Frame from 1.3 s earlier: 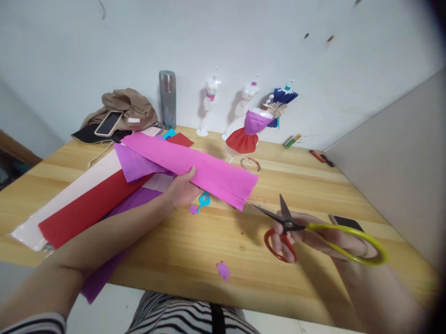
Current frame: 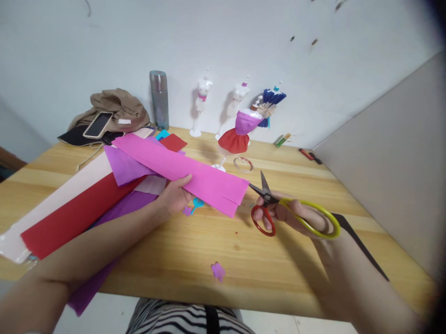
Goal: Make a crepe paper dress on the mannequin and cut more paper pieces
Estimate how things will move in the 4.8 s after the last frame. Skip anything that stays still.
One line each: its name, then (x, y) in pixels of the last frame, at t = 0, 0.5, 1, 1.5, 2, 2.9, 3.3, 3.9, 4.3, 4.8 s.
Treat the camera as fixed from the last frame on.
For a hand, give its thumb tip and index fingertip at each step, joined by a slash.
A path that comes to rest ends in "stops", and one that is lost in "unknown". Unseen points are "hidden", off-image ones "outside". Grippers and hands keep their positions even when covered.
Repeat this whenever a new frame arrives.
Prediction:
scissors with red and yellow handles: (272, 200) (275, 205) (272, 225) (258, 219) (260, 213) (264, 205) (261, 206) (263, 211) (262, 207) (266, 204)
left hand: (193, 175)/(200, 169) (197, 190)/(207, 178) (192, 176)/(204, 177) (196, 185)/(204, 181) (198, 185)/(203, 179) (184, 170)/(203, 171) (184, 170)/(200, 169) (186, 172)/(201, 170) (188, 173)/(203, 171) (190, 176)/(202, 170)
right hand: (292, 202)/(259, 205) (295, 208)/(262, 211) (304, 233)/(260, 231) (274, 225)/(250, 228) unknown

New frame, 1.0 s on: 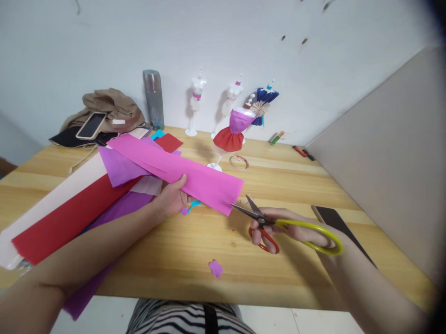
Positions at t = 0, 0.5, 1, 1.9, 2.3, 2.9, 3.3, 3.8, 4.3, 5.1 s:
scissors with red and yellow handles: (266, 221) (252, 216) (255, 210) (259, 202) (256, 203) (258, 208) (257, 204) (260, 200) (258, 198) (246, 186)
left hand: (188, 176)/(200, 176) (192, 184)/(200, 180) (194, 184)/(199, 178) (180, 169)/(199, 170) (180, 169)/(196, 168) (182, 171)/(197, 170) (184, 173)/(198, 170) (186, 176)/(198, 169) (190, 178)/(199, 169) (184, 175)/(191, 165)
right hand: (295, 228)/(254, 228) (268, 221)/(245, 225) unknown

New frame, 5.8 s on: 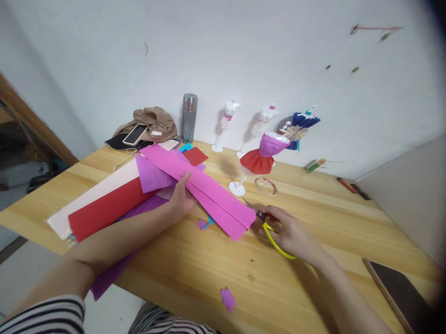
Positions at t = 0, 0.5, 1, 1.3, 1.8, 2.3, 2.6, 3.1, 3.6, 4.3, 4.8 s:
bright pink crepe paper strip: (197, 186) (191, 179) (185, 173) (185, 175) stops
scissors with red and yellow handles: (263, 217) (260, 219) (252, 213) (244, 208) (248, 210) (252, 210) (254, 209) (254, 208) (255, 208) (253, 211) (255, 207)
right hand: (259, 223)/(253, 211) (256, 225)/(247, 207) (252, 220)/(242, 205) (245, 214)/(235, 201) (252, 216)/(240, 203) (256, 218)/(246, 203) (260, 219)/(250, 203) (258, 216)/(250, 204) stops

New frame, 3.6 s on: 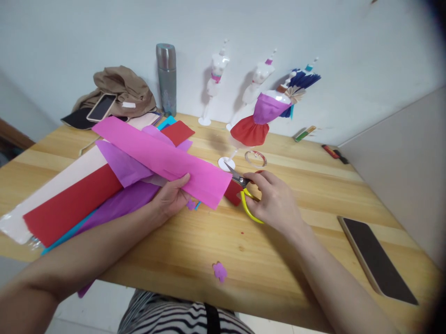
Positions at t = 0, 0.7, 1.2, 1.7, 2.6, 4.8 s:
scissors with red and yellow handles: (245, 184) (243, 187) (244, 183) (244, 183) (239, 183) (258, 184)
right hand: (248, 191)/(240, 177) (252, 188)/(239, 178) (249, 188)/(241, 178) (242, 189)/(240, 178) (245, 186)/(237, 177) (262, 190)/(252, 180)

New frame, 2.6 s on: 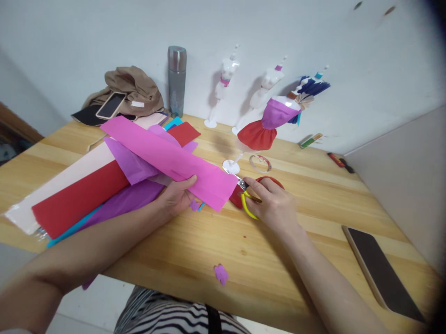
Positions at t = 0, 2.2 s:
scissors with red and yellow handles: (244, 186) (263, 188)
right hand: (250, 190)/(242, 180) (267, 194)/(257, 184)

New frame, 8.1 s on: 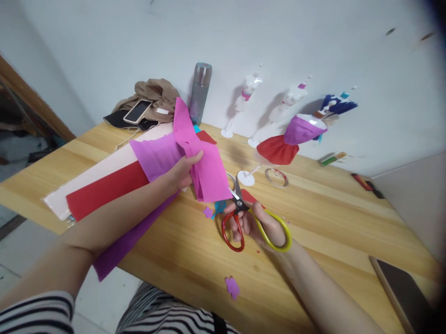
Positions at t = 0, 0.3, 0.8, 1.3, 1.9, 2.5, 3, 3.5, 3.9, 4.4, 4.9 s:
bright pink crepe paper strip: (197, 152) (198, 155) (200, 157) (200, 158) (201, 160) (199, 160) stops
left hand: (204, 152)/(209, 153) (206, 155)/(211, 156) (207, 157)/(212, 158) (206, 158)/(211, 158) (207, 158)/(212, 159) (204, 159)/(210, 159) (197, 155)/(209, 155) (201, 165)/(208, 160) stops
right hand: (254, 201)/(227, 212) (252, 200)/(227, 208) (245, 204)/(221, 209) (238, 206)/(232, 225) (237, 206)/(232, 225) (234, 218)/(231, 214) (241, 221)/(234, 223) (243, 211)/(230, 223) (243, 208)/(233, 223) (240, 208)/(235, 222) (236, 209)/(235, 225)

